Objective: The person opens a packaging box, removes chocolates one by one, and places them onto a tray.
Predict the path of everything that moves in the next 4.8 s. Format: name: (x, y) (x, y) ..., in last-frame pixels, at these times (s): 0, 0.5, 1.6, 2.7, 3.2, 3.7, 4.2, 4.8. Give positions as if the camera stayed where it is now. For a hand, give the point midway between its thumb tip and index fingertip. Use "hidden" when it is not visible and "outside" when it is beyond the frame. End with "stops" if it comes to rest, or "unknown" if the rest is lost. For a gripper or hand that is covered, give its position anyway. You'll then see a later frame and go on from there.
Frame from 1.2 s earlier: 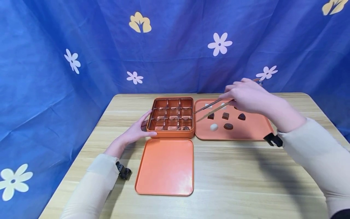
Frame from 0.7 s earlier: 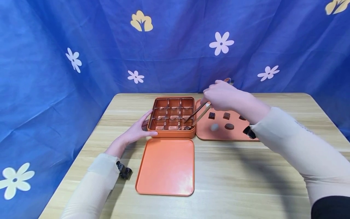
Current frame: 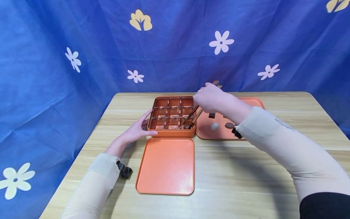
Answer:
metal tongs: (201, 105) (200, 104) (202, 103) (204, 100) (201, 104) (201, 104) (213, 96) (271, 102)
oval brown chocolate: (187, 127) (187, 127) (187, 127) (187, 127) (187, 127) (185, 127) (189, 119) (233, 119)
right hand: (193, 107) (191, 106) (192, 103) (193, 102) (190, 106) (190, 105) (201, 99) (257, 104)

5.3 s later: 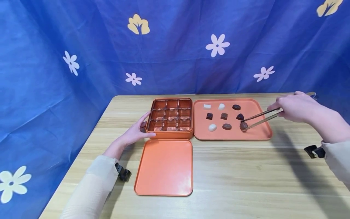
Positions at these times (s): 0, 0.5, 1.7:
metal tongs: (278, 111) (285, 113) (291, 125)
right hand: (265, 114) (271, 116) (286, 126)

